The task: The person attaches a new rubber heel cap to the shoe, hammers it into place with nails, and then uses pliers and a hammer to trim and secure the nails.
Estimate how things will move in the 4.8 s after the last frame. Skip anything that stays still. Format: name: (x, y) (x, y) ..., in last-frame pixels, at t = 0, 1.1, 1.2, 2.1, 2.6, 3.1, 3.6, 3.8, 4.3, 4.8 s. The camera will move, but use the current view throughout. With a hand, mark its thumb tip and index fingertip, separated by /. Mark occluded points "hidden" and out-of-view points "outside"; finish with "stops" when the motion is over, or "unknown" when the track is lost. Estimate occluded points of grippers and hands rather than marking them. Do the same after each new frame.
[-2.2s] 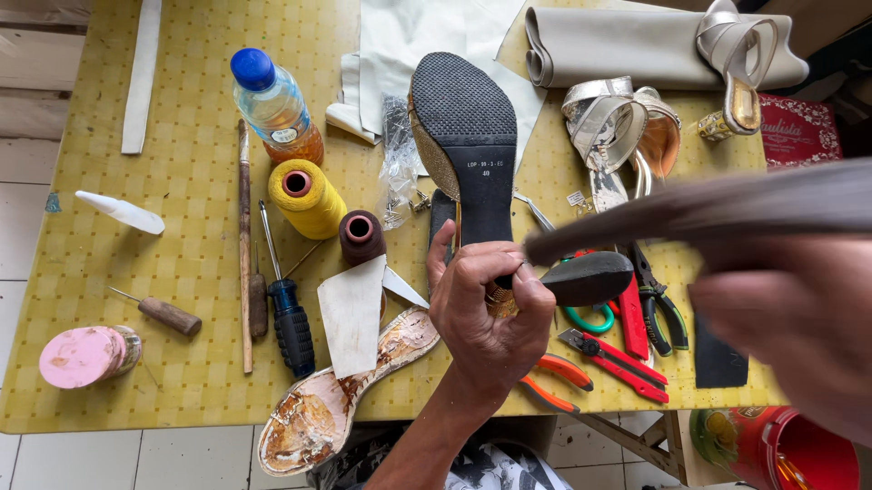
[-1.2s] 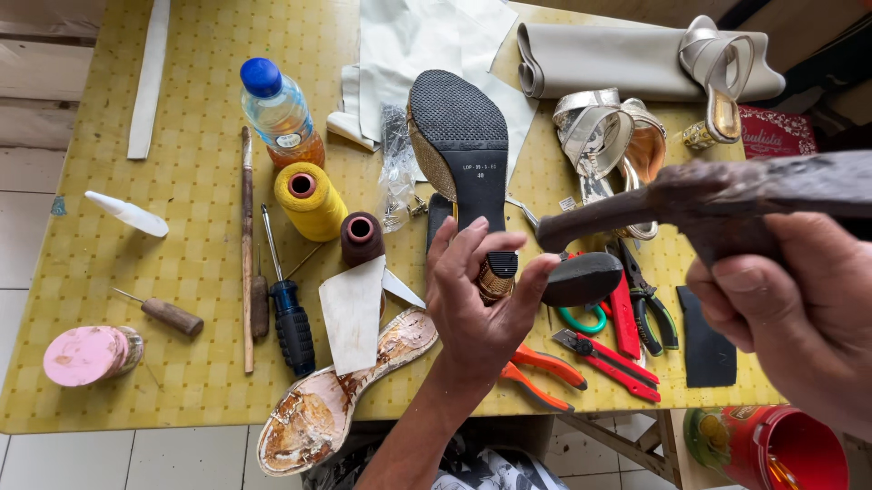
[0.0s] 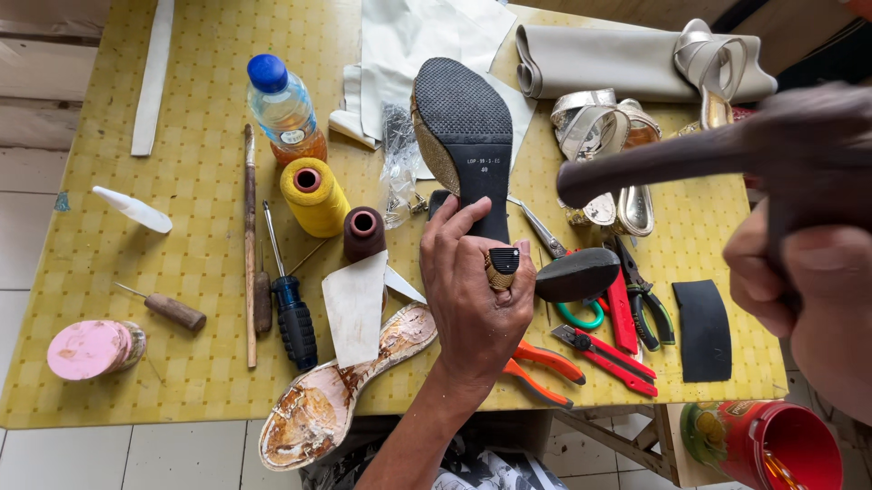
gold high-heeled sandal with black sole: (473, 161) (490, 196) (489, 199) (487, 173) (499, 158) (499, 147) (500, 153) (499, 154) (494, 155) (491, 163)
metal cobbler's hammer: (804, 163) (540, 170) (544, 176) (566, 206) stops
orange-handled cutting pliers: (538, 369) (538, 369) (538, 369) (583, 360) (629, 290) (585, 286) (569, 291) (575, 293) (577, 280) (577, 277)
left hand: (523, 252)/(506, 258) (534, 253)/(495, 221) (534, 255)/(495, 222) (531, 264)/(509, 244) (534, 271)/(515, 256) (528, 282)/(516, 254) (536, 283)/(515, 251) (533, 282)/(514, 252) (534, 278)/(512, 248) (528, 275)/(507, 252)
right hand: (775, 234)/(746, 291) (557, 182)/(550, 158) (562, 179)/(561, 157) (582, 380)/(564, 358) (686, 312)/(658, 288) (613, 300)/(610, 276) (608, 295)/(601, 277) (610, 296)/(606, 279) (601, 292)/(602, 231) (581, 274)/(594, 249)

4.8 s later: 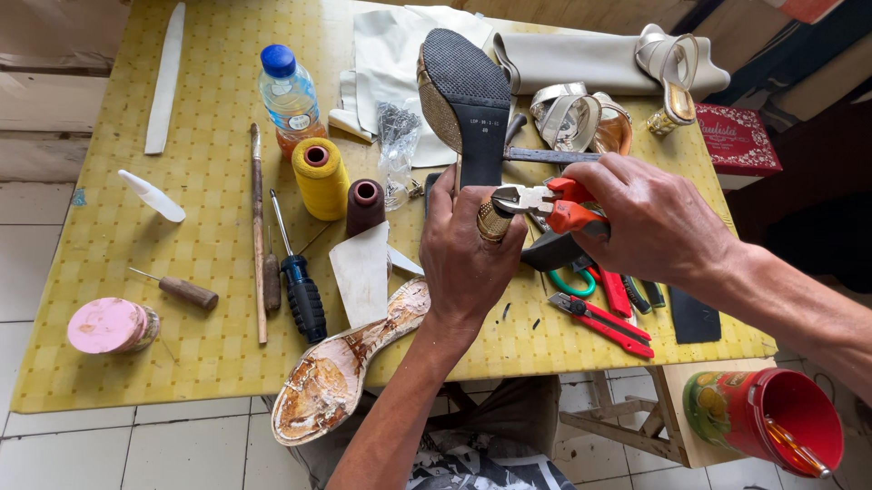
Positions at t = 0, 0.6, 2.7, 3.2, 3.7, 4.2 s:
metal cobbler's hammer: (542, 155) (542, 155) (726, 43) (646, 133) (614, 161) (607, 171)
orange-handled cutting pliers: (556, 203) (555, 321) (524, 301) stops
right hand: (562, 217)/(570, 195) (558, 359)/(555, 314) (763, 162)/(780, 176) (654, 186)/(647, 174) (609, 211)/(629, 230) (666, 195)/(647, 172)

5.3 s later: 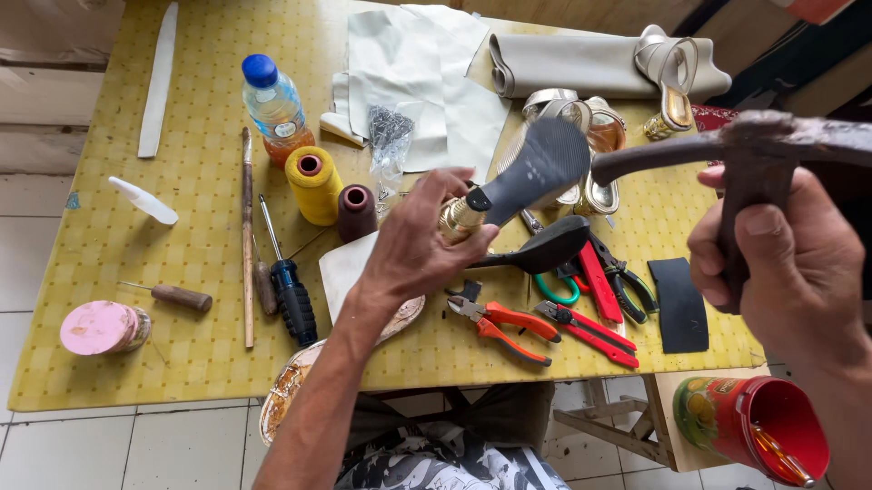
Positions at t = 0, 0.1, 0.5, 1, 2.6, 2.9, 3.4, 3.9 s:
gold high-heeled sandal with black sole: (525, 180) (527, 195) (537, 207) (520, 317) (504, 325) (511, 321) stops
metal cobbler's hammer: (756, 170) (752, 178) (759, 210) (716, 210) (576, 249) (693, 239) (723, 230) (729, 177)
left hand: (495, 239)/(463, 202) (490, 238)/(462, 207) (472, 214)/(456, 197) (498, 236)/(484, 225) (484, 247)/(480, 233) (496, 241)/(479, 224) stops
right hand: (754, 218)/(715, 193) (752, 229)/(713, 202) (754, 246)/(722, 223) (696, 261)/(680, 219) (569, 284)/(547, 252) (661, 290)/(680, 310) (683, 283)/(635, 241) (677, 246)/(642, 219)

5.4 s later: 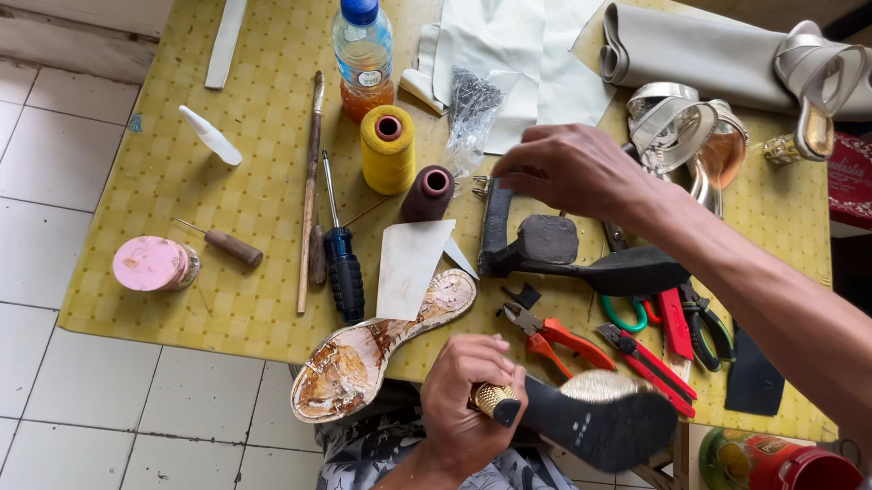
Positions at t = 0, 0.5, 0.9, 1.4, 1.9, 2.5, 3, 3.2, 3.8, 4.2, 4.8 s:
gold high-heeled sandal with black sole: (579, 418) (549, 433) (563, 426) (577, 404) (625, 369) (602, 372) stops
left hand: (522, 377)/(508, 387) (478, 375)/(458, 379) (504, 356)/(479, 357) (527, 324)/(496, 323) (631, 280)/(604, 256) (608, 275)/(605, 248) (605, 276)/(603, 248) (605, 275)/(604, 248) (604, 275)/(602, 245) (602, 277)/(599, 247) (596, 281)/(594, 244)
right hand: (503, 193)/(498, 185) (469, 185)/(462, 183) (457, 177)/(473, 177) (460, 170)/(455, 169) (650, 153)/(647, 142) (634, 250)/(626, 248) (632, 254)/(627, 253) (632, 255)/(626, 253) (634, 254)/(626, 252) (630, 253)/(627, 251) (589, 271)/(614, 251)

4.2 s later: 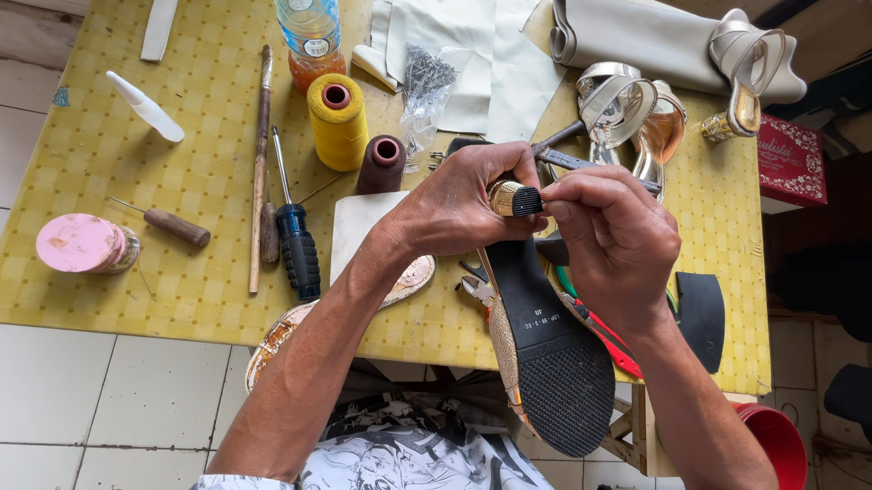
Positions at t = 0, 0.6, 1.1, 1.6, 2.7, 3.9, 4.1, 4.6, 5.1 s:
metal cobbler's hammer: (572, 162) (572, 162) (572, 162) (572, 162) (564, 159) (809, 249) (798, 237) (686, 237) (748, 238)
left hand: (540, 232)/(536, 203) (535, 238)/(532, 201) (531, 246)/(536, 193) (520, 238)/(538, 169) (540, 208)/(541, 200) (534, 205)/(535, 202) (537, 208)/(536, 199) (533, 207)/(532, 202) (537, 221)/(533, 178)
right hand: (560, 202)/(558, 202) (521, 219)/(542, 196) (523, 228)/(538, 209) (525, 206)/(541, 183) (558, 199)/(562, 152) (775, 288)/(734, 311) (752, 280)/(728, 302) (679, 266)/(659, 227) (724, 269)/(706, 258)

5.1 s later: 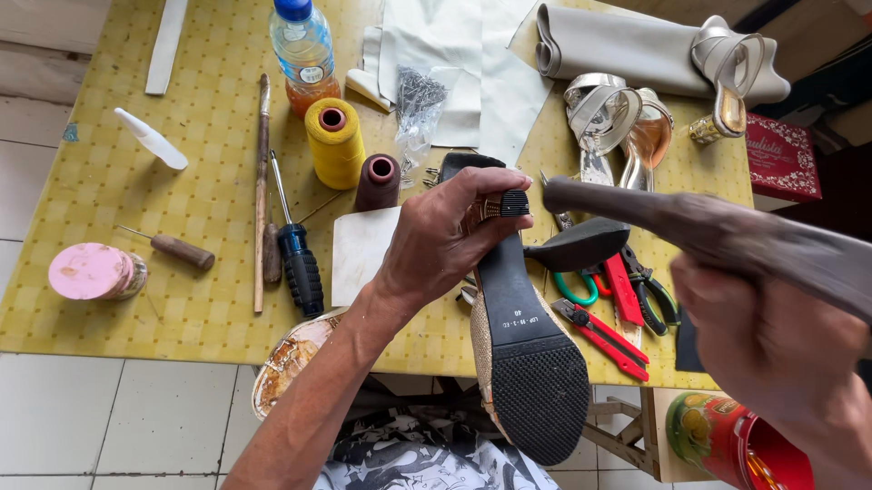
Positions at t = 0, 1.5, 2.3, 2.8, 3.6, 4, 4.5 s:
gold high-heeled sandal with black sole: (520, 327) (522, 326) (518, 319) (502, 327) (533, 327) stops
metal cobbler's hammer: (729, 238) (715, 192) (573, 154) stops
orange-handled cutting pliers: (474, 298) (474, 298) (474, 298) (556, 325) (641, 253) (598, 230) (578, 226)
small nail: hidden (521, 204) (517, 201) (512, 204) (536, 189) hidden hidden
right hand: (709, 269)/(692, 259) (700, 230)/(692, 190) (638, 181)/(638, 168) (523, 368)/(537, 344) (635, 270)/(642, 249) (615, 254)/(611, 227) (604, 246)/(605, 230)

